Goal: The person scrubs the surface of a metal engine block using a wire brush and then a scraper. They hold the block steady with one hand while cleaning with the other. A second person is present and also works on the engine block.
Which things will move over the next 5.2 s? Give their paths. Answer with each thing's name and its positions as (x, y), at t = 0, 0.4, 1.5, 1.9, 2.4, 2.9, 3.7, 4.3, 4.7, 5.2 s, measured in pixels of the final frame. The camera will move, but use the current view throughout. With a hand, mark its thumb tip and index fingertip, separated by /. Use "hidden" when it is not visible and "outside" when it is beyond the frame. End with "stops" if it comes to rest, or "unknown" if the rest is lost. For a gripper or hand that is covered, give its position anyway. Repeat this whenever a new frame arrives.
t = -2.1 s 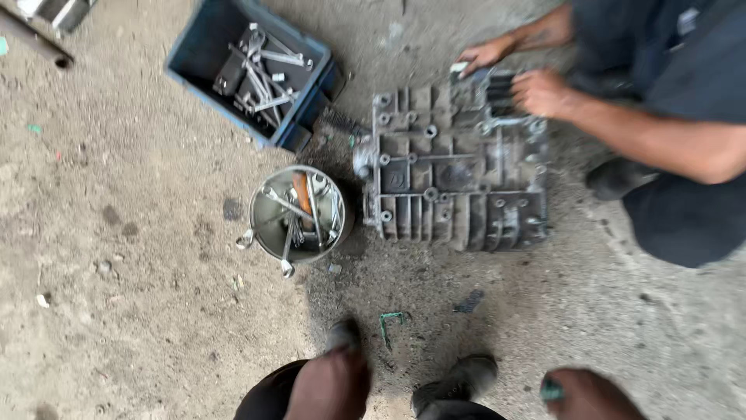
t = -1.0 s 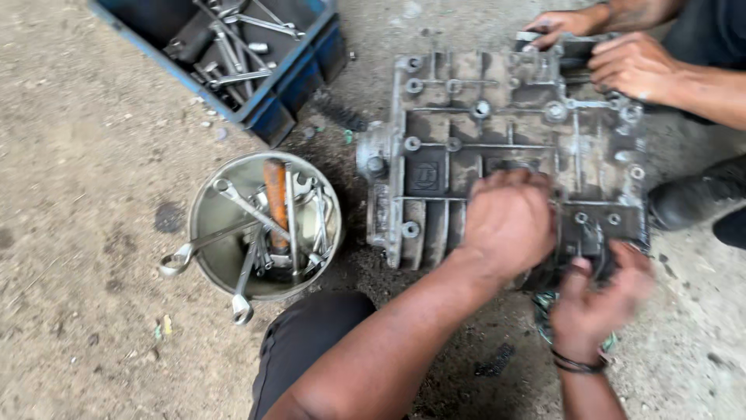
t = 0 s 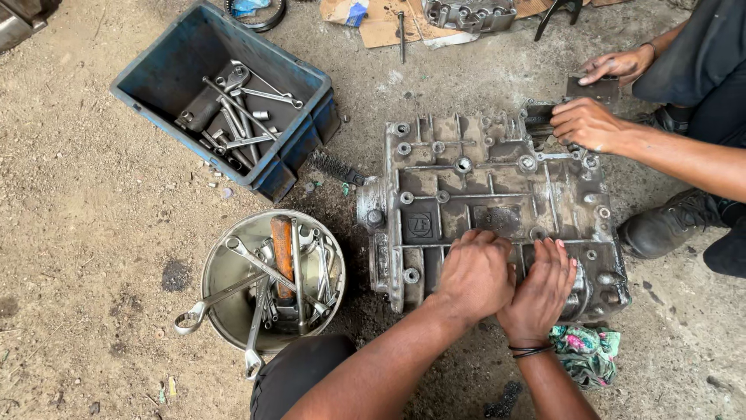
black wire brush: (338, 168) (338, 168) (338, 168) (338, 168) (338, 168) (338, 168) (334, 153) (325, 162) (320, 168) (323, 155)
left hand: (505, 268)/(499, 254) (508, 268)/(504, 256) (501, 279)/(498, 263) (501, 277)/(496, 269) (442, 218)/(441, 209) (389, 181)/(389, 176) (365, 174)/(363, 174) (359, 185)/(364, 174) (332, 175)/(357, 182) (339, 175)/(357, 169)
right hand: (513, 264)/(540, 242) (516, 264)/(540, 245) (503, 269)/(532, 249) (498, 268)/(533, 247) (507, 270)/(538, 253) (500, 267)/(537, 245) (471, 242)/(501, 223) (465, 242)/(490, 222) (464, 244)/(486, 226) (469, 236)/(493, 218)

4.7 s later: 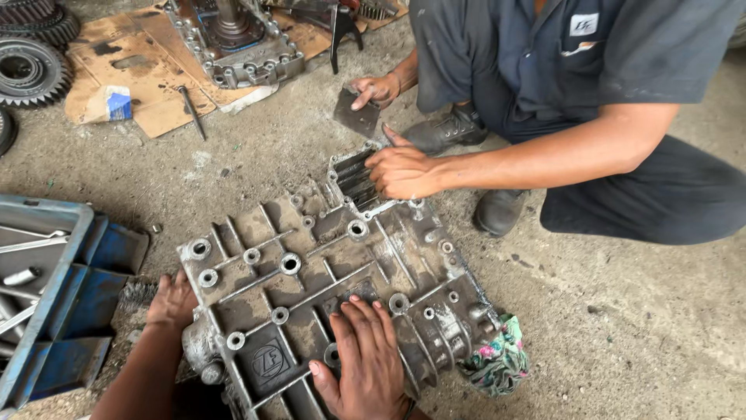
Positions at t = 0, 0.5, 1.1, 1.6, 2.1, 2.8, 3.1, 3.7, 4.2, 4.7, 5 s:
black wire brush: (140, 293) (123, 290) (237, 226) (266, 240) (273, 235) (271, 234) (270, 235) (264, 225) (312, 255) (305, 286) (304, 280)
green gasket strip: hidden hidden hidden hidden hidden (430, 188) (487, 259) hidden hidden hidden hidden
left hand: (163, 292)/(204, 280) (161, 300)/(186, 277) (272, 283)/(263, 271) (303, 302)/(305, 290) (298, 297)/(303, 279) (292, 301)/(300, 280) (288, 295)/(298, 276) (290, 289)/(295, 262) (322, 312)/(320, 284) (343, 352)/(346, 317) (341, 345)/(345, 312)
right hand: (316, 360)/(336, 314) (314, 355)/(337, 306) (335, 333)/(348, 316) (427, 201)/(427, 202) (425, 203)/(430, 205) (425, 198)/(423, 208) (376, 132)/(377, 176) (398, 148)/(398, 184) (450, 206)/(443, 208) (409, 192)/(409, 194) (428, 204)/(434, 206)

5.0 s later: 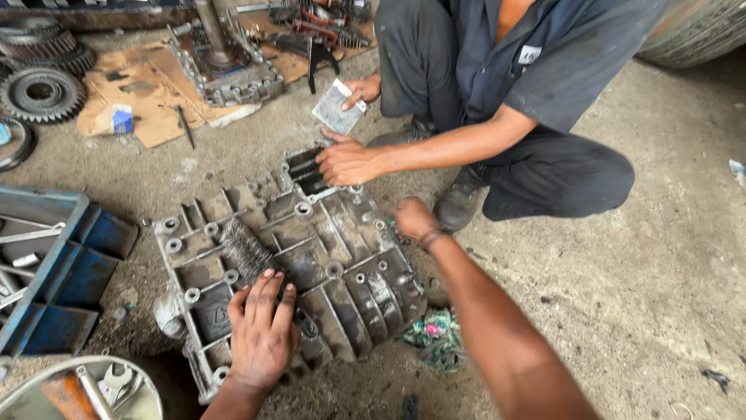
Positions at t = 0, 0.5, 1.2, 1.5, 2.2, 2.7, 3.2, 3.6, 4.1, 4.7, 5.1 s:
black wire brush: (249, 254) (248, 258) (311, 293) (369, 324) (391, 305) (366, 300) (369, 283) (366, 269) (384, 347) (399, 387) (340, 270)
green gasket strip: (388, 222) (449, 207) stops
left hand: (284, 316)/(287, 286) (277, 318)/(286, 289) (348, 349)/(343, 319) (378, 413)/(381, 383) (307, 302)/(294, 272) (309, 282)/(299, 251) (298, 281)/(305, 255) (311, 266)/(303, 252) (313, 265)/(304, 251) (307, 265)/(291, 238) (307, 268)/(290, 242)
right hand: (388, 213)/(394, 215) (514, 282)/(518, 280) (369, 321)/(350, 354) (391, 353)/(379, 359) (412, 353)/(413, 338) (385, 345)/(403, 351) (388, 342)/(409, 351) (379, 323)/(402, 329) (401, 398)/(415, 400) outside (353, 324)/(377, 336)

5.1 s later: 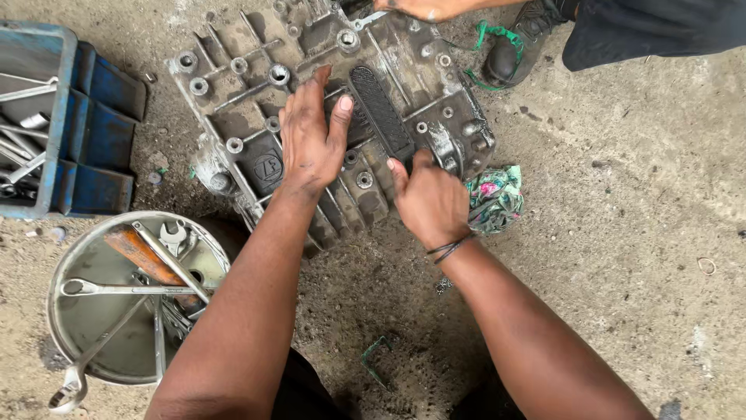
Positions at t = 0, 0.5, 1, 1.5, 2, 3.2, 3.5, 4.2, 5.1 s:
black wire brush: (380, 112) (463, 217) (465, 149) (513, 138) (481, 84) (437, 34) (470, 117) (465, 104) (468, 168)
left hand: (350, 103)/(323, 73) (353, 104)/(328, 72) (362, 111)/(333, 76) (363, 114)/(337, 77) (365, 116)/(338, 83) (358, 113)/(334, 85) stops
right hand: (398, 172)/(422, 184) (461, 257)/(479, 262) (458, 197)/(470, 205) (503, 187)/(510, 200) (485, 122)/(491, 145) (442, 61)/(457, 82) (473, 161)/(481, 167) (464, 145)/(478, 157) (459, 209)/(471, 219)

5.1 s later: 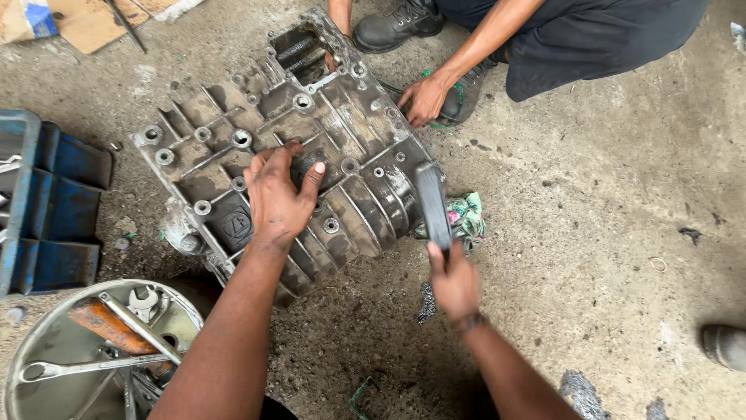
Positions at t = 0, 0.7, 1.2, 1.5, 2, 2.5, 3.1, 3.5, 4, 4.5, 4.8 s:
black wire brush: (432, 207) (415, 160) (433, 230) (433, 223) (456, 205) (480, 192) (403, 261) (496, 182) (391, 282) (504, 186) (400, 275)
right hand: (430, 245)/(443, 253) (412, 205)/(423, 215) (424, 255)/(409, 276) (426, 234)/(401, 253) (449, 221)/(425, 243) (480, 201)/(454, 218) (387, 290)/(370, 303) (480, 197)/(463, 215) (370, 309)/(357, 319) (483, 213)/(473, 213) (360, 314)/(370, 307)

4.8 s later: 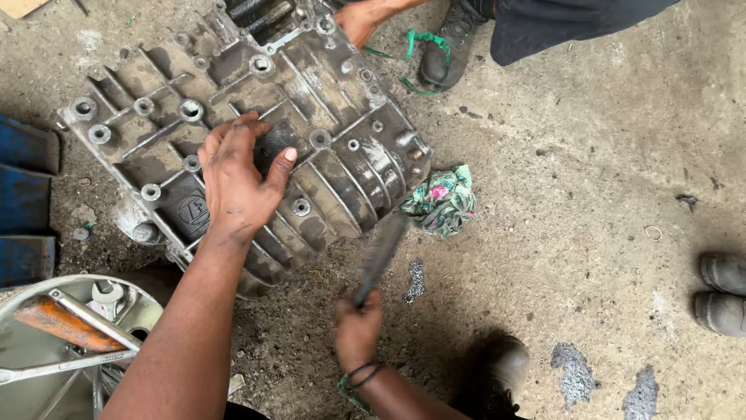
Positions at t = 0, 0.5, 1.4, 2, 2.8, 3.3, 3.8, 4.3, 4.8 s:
black wire brush: (384, 253) (411, 212) (381, 234) (396, 238) (436, 247) (440, 139) (441, 134) (447, 232) (393, 78)
right hand: (344, 296)/(353, 289) (373, 249)/(375, 256) (355, 285)/(363, 273) (373, 283)/(382, 276) (427, 286)/(433, 283) (433, 211)/(441, 195) (426, 196)/(437, 175) (436, 270)/(452, 254) (430, 136)/(435, 121)

